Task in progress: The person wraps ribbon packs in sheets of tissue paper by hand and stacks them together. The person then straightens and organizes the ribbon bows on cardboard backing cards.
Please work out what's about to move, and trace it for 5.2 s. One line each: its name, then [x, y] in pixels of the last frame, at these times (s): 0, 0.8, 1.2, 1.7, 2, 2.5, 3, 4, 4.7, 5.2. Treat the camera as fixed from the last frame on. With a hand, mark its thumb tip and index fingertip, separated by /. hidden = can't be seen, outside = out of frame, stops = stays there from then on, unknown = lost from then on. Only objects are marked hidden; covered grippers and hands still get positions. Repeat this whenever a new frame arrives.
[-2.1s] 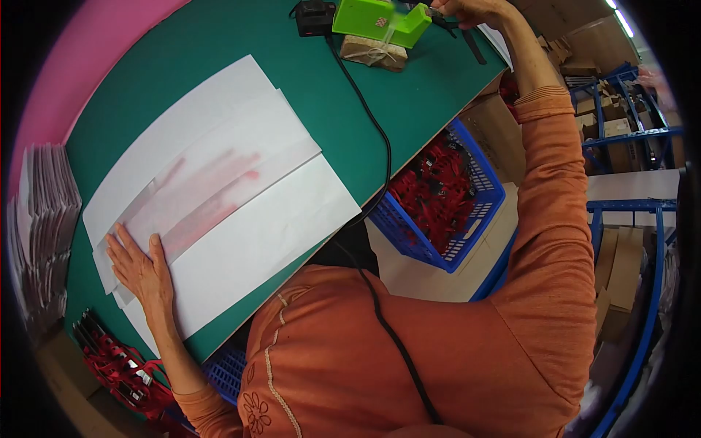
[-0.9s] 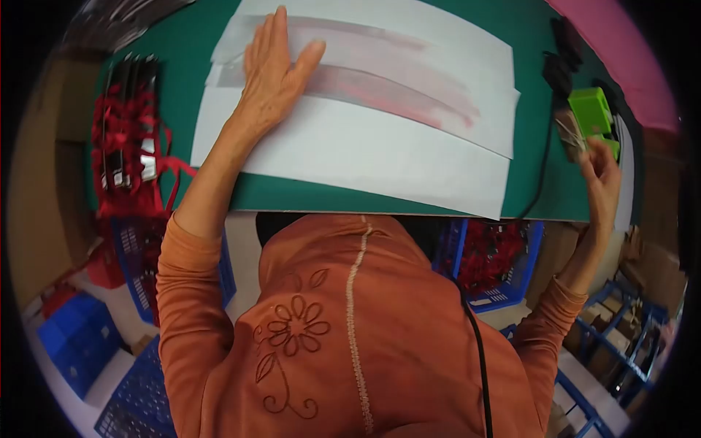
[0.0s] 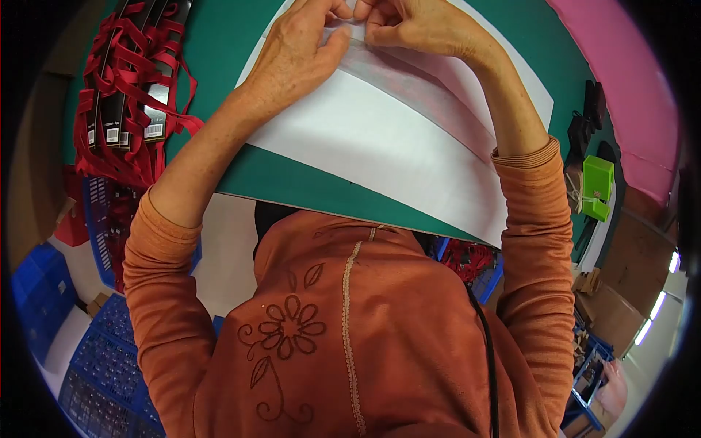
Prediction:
tissue-wrapped ribbon pack: [405, 71] [404, 71] [427, 77] [445, 93] [445, 93] [450, 95] [463, 115] [389, 70] [392, 76] [390, 66]
small piece of clear tape: [355, 24] [367, 42] [386, 48] [386, 48] [386, 48] [386, 48] [386, 48] hidden hidden hidden
left hand: [340, 40]/[353, 7] [344, 39]/[348, 22] [373, 54]/[381, 24] [500, 169]/[498, 168] [505, 170]/[504, 173] [509, 171]/[517, 161] [477, 173]/[497, 132] [425, 107]/[428, 115] [388, 85]/[383, 69] [403, 38]/[380, 23]
right hand: [373, 37]/[363, 32] [386, 32]/[390, 29] [468, 55]/[464, 52] [551, 182]/[547, 185] [554, 182]/[545, 183] [558, 165]/[545, 161] [575, 175]/[567, 166] outside/[361, 1] outside [412, 71]/[439, 46]

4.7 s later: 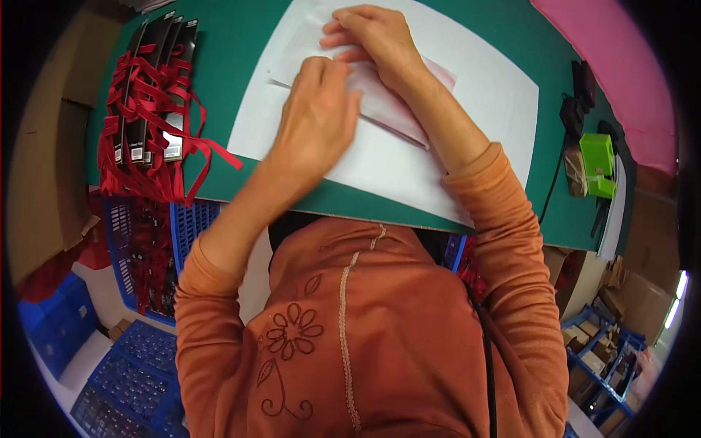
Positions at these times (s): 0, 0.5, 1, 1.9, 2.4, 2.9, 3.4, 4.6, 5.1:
tissue-wrapped ribbon pack: [372, 88] [373, 80] [359, 71] outside hidden hidden outside stops
stack of black cards with red bows: [137, 99] [137, 99] [137, 99] [137, 99] [127, 99] [92, 105] [82, 113] [522, 78] [564, 111]
left hand: [357, 92]/[352, 80] [372, 52]/[352, 43] [349, 21]/[342, 14] outside [130, 27]/[128, 48] [96, 20]/[91, 44] unknown
right hand: [341, 15]/[333, 23] [386, 79]/[408, 53] [384, 80]/[411, 52] outside unknown

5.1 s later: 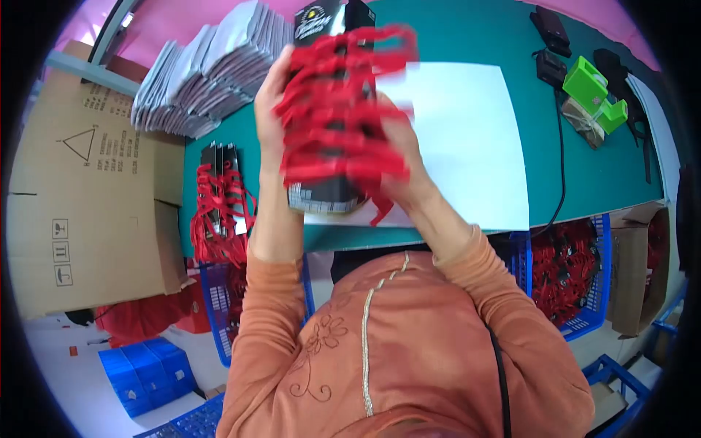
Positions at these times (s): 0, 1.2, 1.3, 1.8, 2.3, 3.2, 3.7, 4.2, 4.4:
stack of black cards with red bows: [334, 109] [402, 95] [398, 94] [380, 105] [353, 116] [326, 115] [324, 117] [323, 116] [331, 115]
left hand: [282, 51]/[314, 45] [327, 63]/[348, 78] [329, 67]/[347, 82] [334, 98]/[360, 98] [321, 98]/[353, 90] [321, 118]/[338, 111] [312, 137]/[301, 128] [312, 127]/[311, 121] [315, 123]/[319, 121]
right hand: [374, 97]/[353, 85] [465, 81]/[447, 80] [470, 77]/[451, 79] [425, 83]/[426, 85] [404, 68]/[408, 79] [378, 56]/[390, 65] [383, 65]/[392, 79] stops

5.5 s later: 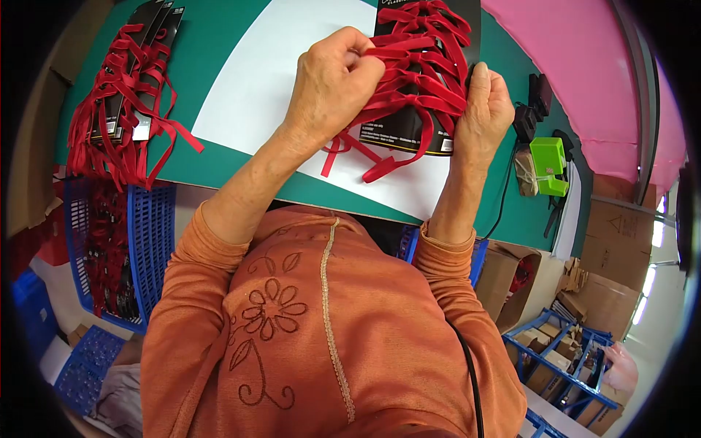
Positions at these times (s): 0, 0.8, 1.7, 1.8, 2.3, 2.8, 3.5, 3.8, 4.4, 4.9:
stack of black cards with red bows: [422, 68] [426, 71] [418, 71] [417, 70] [415, 59] [448, 33] [437, 0] outside [459, 2] [465, 10]
left hand: [371, 64]/[374, 67] [364, 75]/[366, 83] [371, 90]/[366, 100] [370, 94]/[362, 106] [352, 99]/[359, 112] [398, 67]/[402, 71] [393, 14]/[404, 22] [396, 12]/[394, 7] [406, 24]/[388, 13] [408, 37]/[404, 34]
right hand: [482, 67]/[464, 76] [489, 74]/[470, 82] [472, 74]/[455, 80] [471, 75]/[454, 81] [466, 76]/[447, 81] [491, 30]/[474, 37] [482, 31]/[459, 23] [476, 43]/[449, 34] [460, 73]/[442, 63] [465, 75]/[447, 56]

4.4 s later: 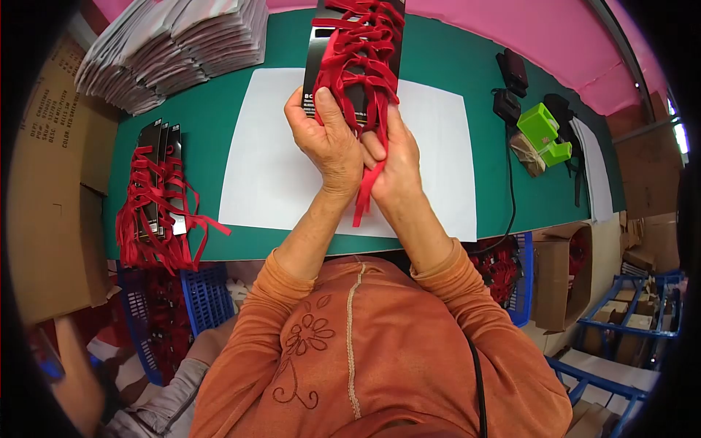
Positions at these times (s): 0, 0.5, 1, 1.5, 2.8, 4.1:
stack of black cards with red bows: [356, 46] [365, 49] [384, 50] [339, 80] [359, 93] [366, 90]
left hand: [323, 91]/[312, 86] [330, 100]/[334, 95] [357, 115]/[355, 116] [362, 132]/[316, 117] [354, 125]/[344, 129] [376, 179]/[366, 185]
right hand: [390, 103]/[373, 102] [395, 102]/[376, 94] [400, 106]/[380, 98] [393, 112]/[372, 115] [403, 106]/[383, 111] [406, 110]/[385, 118]

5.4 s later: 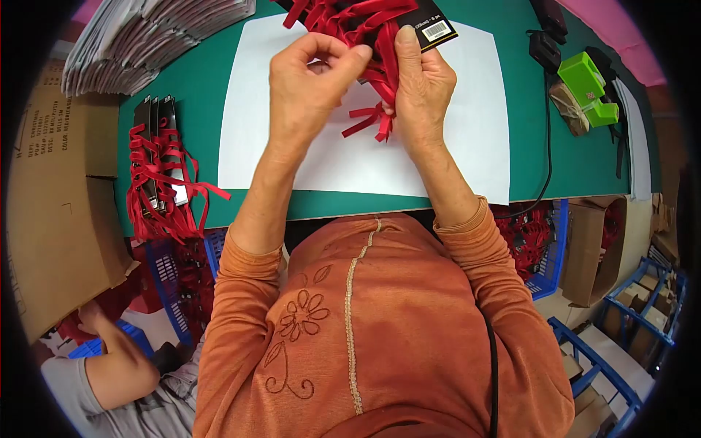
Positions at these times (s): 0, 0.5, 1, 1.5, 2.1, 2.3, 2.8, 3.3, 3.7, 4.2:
stack of black cards with red bows: [361, 16] [359, 20] [351, 10] [354, 13] [344, 7] [342, 8] [348, 8] [339, 10] [340, 11] [336, 31]
left hand: [355, 57]/[349, 59] [349, 53]/[345, 56] [330, 38]/[330, 47] [319, 35]/[318, 41] [330, 40]/[330, 45] [317, 34]/[317, 35] [315, 34]/[313, 32] [307, 29]/[314, 33] [311, 39]/[309, 41] [296, 15]/[292, 13]
right hand: [406, 34]/[387, 52] [422, 22]/[403, 40] [419, 12]/[407, 33] [422, 14]/[409, 30] [417, 16]/[399, 30] [413, 17]/[397, 32] [422, 16]/[404, 31] [418, 18]/[399, 33] [417, 18]/[400, 33] [401, 30]/[389, 48]

